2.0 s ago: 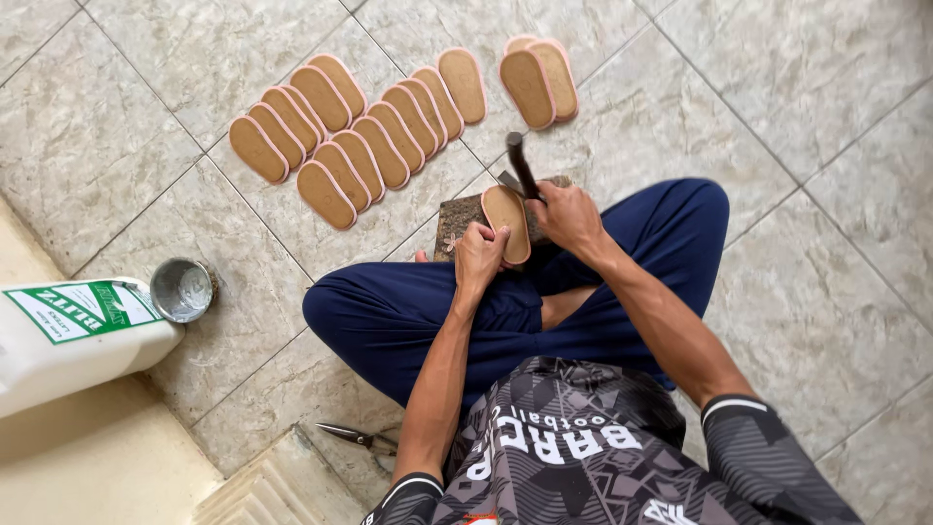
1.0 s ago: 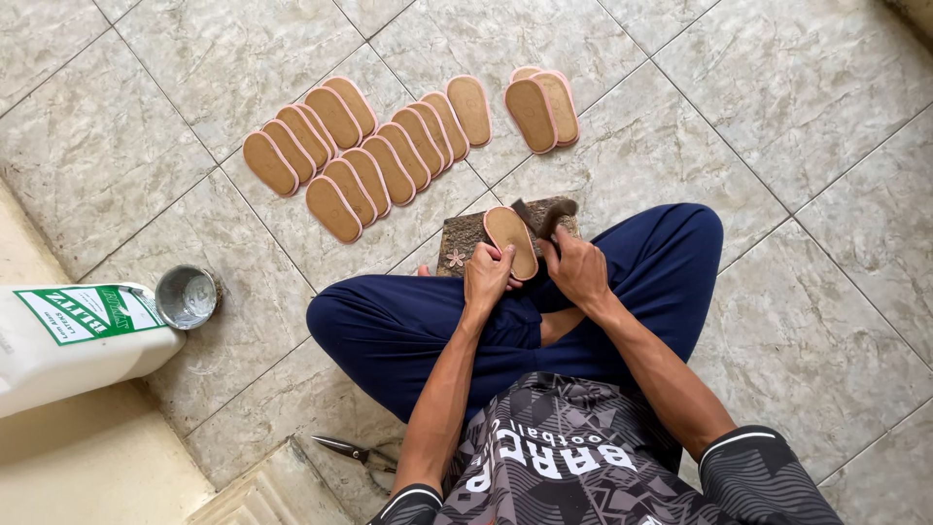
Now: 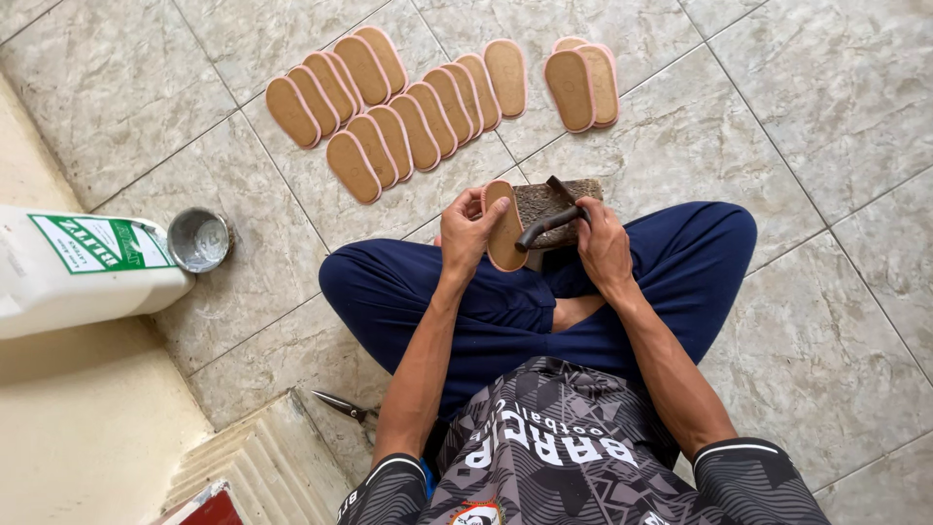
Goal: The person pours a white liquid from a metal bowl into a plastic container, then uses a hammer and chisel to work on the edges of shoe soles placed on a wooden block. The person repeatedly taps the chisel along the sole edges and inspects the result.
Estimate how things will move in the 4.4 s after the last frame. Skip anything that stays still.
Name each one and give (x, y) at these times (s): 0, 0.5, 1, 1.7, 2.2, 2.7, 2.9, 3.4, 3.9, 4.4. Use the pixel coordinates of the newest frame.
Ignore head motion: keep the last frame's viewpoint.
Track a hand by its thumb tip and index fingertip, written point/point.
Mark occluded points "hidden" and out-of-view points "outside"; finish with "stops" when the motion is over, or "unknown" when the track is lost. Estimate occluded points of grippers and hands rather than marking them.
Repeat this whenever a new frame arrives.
tan shoe sole with pink trim: (503, 226) (299, 245) (256, 279) (328, 280) (301, 253) (369, 237) (379, 233) (395, 239) (408, 242) (417, 240)
dark metal hammer: (551, 222) (532, 241) (542, 222) stops
small metal bowl: (200, 239) (200, 239) (206, 238) (312, 217) (291, 215) stops
left hand: (503, 201)/(499, 194) (257, 230)/(268, 226) (205, 257)/(223, 262) (292, 244)/(303, 258) (261, 221)/(270, 236) (343, 200)/(340, 213) (353, 198)/(350, 212) (375, 204)/(365, 209) (394, 222)/(376, 200) (407, 221)/(388, 205)
right hand: (581, 219)/(584, 200) (557, 215)/(564, 198) (410, 216)/(410, 181) (327, 241)/(332, 219) (333, 202)/(336, 186) (367, 199)/(363, 160) (379, 200)/(379, 156) (396, 193)/(404, 157) (417, 194)/(422, 149) (446, 213)/(432, 167)

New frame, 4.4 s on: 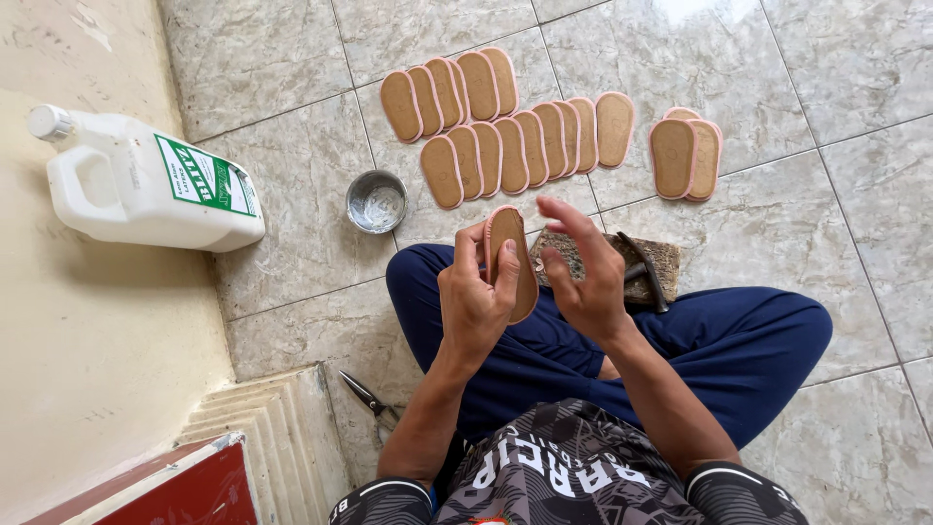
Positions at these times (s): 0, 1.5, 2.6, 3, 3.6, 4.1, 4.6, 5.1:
tan shoe sole with pink trim: (512, 264) (535, 287) (539, 328) (541, 324) (535, 314) (537, 319) (538, 327) (537, 326)
left hand: (509, 244)/(493, 223) (528, 257)/(514, 258) (549, 285)/(541, 283) (548, 283)/(540, 279) (544, 274)/(534, 273) (546, 277)/(533, 273) (546, 285)/(535, 282) (546, 291)/(530, 285)
right hand: (547, 247)/(552, 202) (570, 246)/(603, 208) (563, 316)/(587, 291) (573, 308)/(605, 291) (591, 311)/(599, 270) (583, 306)/(576, 274) (576, 307)/(565, 287) (568, 283)/(581, 251)

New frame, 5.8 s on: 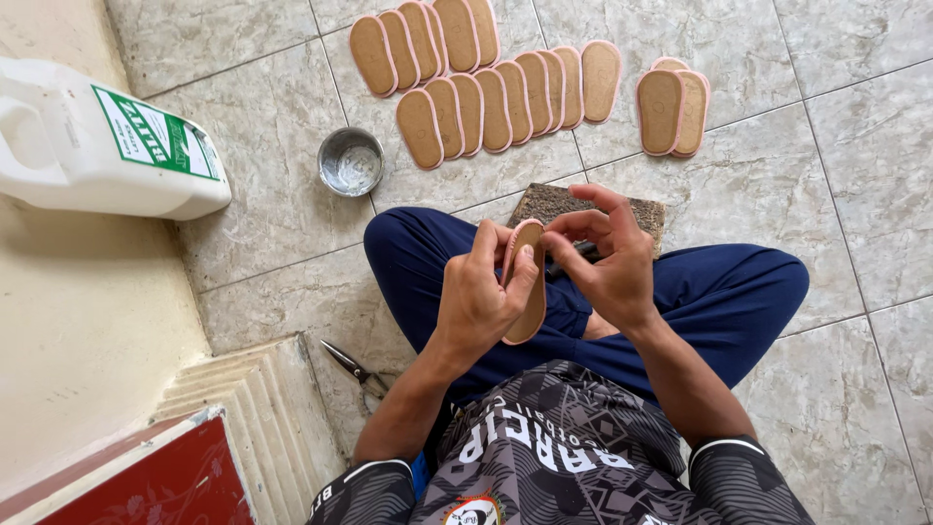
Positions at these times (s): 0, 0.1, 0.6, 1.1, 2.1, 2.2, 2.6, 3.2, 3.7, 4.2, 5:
tan shoe sole with pink trim: (526, 281) (529, 279) (528, 256) (521, 256) (333, 268) (344, 251) (397, 229) (421, 234) (424, 233) (421, 236) (357, 216)
left hand: (531, 247)/(515, 242) (532, 248)/(516, 241) (531, 245)/(516, 239) (508, 234)/(496, 242) (303, 258)/(303, 245) (318, 241)/(314, 225) (378, 205)/(374, 187) (406, 212)/(397, 185) (410, 213)/(393, 184) (399, 218)/(386, 194) (334, 201)/(340, 201)
right hand: (555, 234)/(575, 192) (553, 235)/(574, 193) (549, 227)/(571, 192) (549, 241)/(566, 191) (357, 187)/(364, 162) (373, 143)/(367, 148) (452, 183)/(404, 170) (444, 252)/(419, 187) (452, 267)/(425, 190) (448, 257)/(432, 194) (360, 196)/(361, 161)

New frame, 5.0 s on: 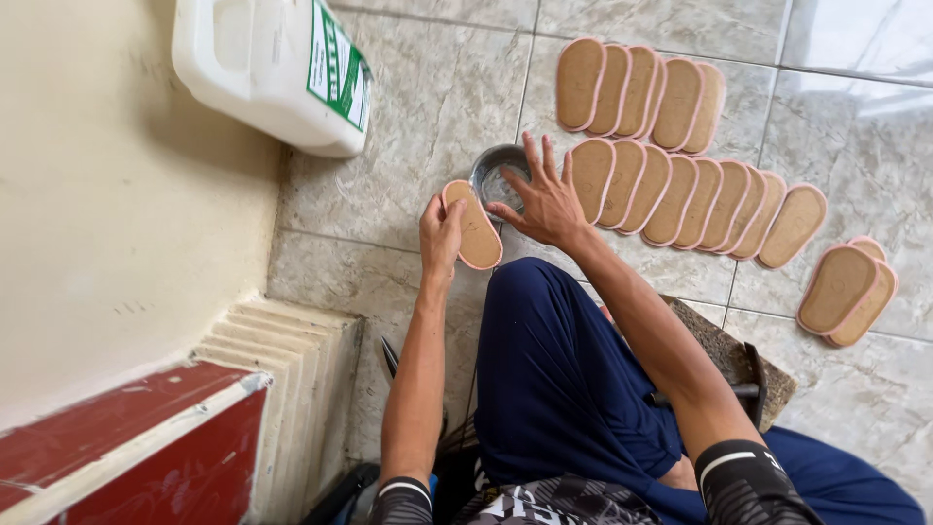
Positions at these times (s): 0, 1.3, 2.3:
tan shoe sole with pink trim: (472, 226) (530, 252) (630, 355)
left hand: (459, 201)/(462, 202) (528, 217)/(529, 196) (650, 324)/(644, 284)
right hand: (488, 211)/(502, 172) (648, 255)/(595, 219) (694, 391)/(682, 311)

